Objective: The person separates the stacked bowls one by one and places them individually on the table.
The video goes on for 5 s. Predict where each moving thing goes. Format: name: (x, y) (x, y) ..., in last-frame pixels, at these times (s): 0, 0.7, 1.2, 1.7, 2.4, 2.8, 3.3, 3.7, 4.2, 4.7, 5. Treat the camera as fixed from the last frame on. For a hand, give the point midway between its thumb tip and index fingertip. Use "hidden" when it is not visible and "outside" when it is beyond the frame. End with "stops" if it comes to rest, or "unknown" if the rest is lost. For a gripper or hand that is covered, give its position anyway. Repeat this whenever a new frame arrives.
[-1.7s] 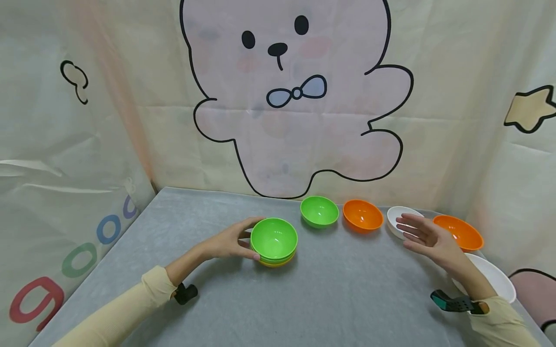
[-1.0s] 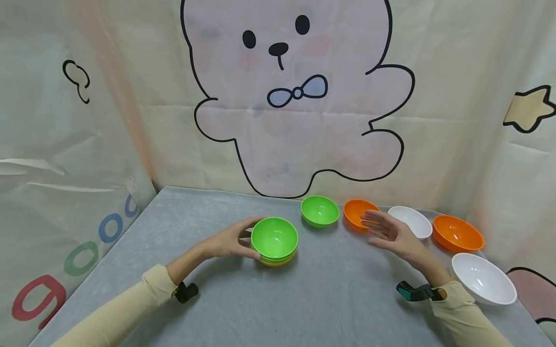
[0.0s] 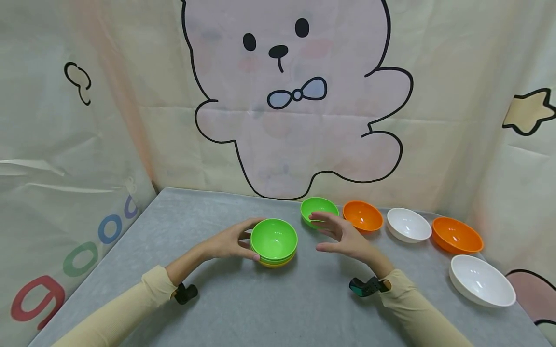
green plastic bowl: (274, 240) (274, 240) (274, 238) (274, 239) (287, 225) (305, 222) (321, 229) (329, 237) (341, 243) (358, 249) (368, 253)
right hand: (318, 232) (290, 236) (280, 237) (281, 238) (293, 225) (310, 222) (328, 229) (337, 236) (348, 242) (366, 249) (376, 251)

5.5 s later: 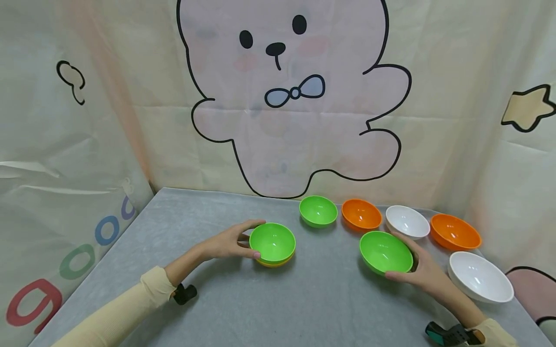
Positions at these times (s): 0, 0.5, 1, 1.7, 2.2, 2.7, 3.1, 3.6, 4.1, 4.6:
green plastic bowl: (386, 254) (399, 258) (410, 260) (414, 261) stops
right hand: (394, 253) (406, 258) (418, 260) (425, 261) (424, 258) (426, 251) (426, 243) (417, 239) (389, 235) (365, 231)

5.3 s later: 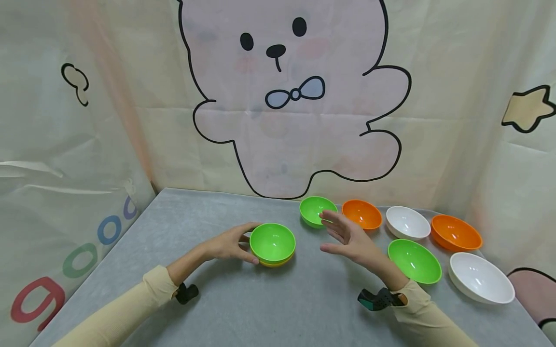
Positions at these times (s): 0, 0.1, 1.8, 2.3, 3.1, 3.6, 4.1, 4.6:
green plastic bowl: (273, 244) (273, 244) (273, 244) (272, 245) (272, 245) (272, 243) (278, 233) (293, 231)
right hand: (327, 230) (323, 231) (288, 245) (282, 245) (279, 246) (281, 244) (286, 234) (301, 231)

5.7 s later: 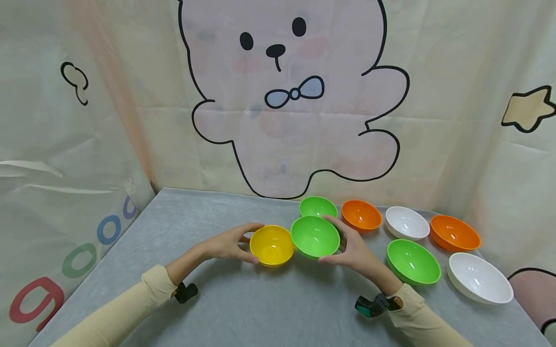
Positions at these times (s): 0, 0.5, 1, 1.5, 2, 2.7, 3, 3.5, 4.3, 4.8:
green plastic bowl: (315, 237) (325, 244) (336, 247) (346, 250) (351, 250) stops
right hand: (324, 237) (334, 245) (346, 248) (355, 251) (360, 251) stops

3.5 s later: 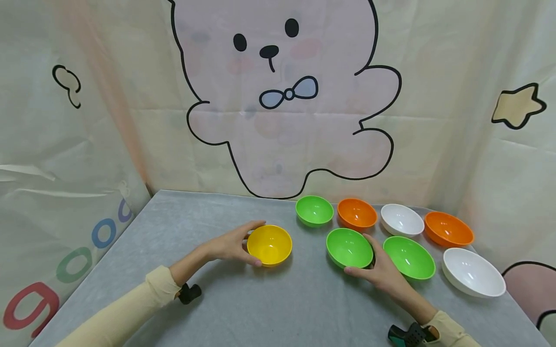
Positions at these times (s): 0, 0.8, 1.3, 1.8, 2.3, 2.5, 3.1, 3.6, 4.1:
yellow plastic bowl: (269, 246) (270, 246) (273, 244) (281, 243) (289, 245) (292, 245) (302, 244) stops
left hand: (267, 242) (270, 244) (273, 242) (280, 241) (288, 242) (292, 242) (301, 242) stops

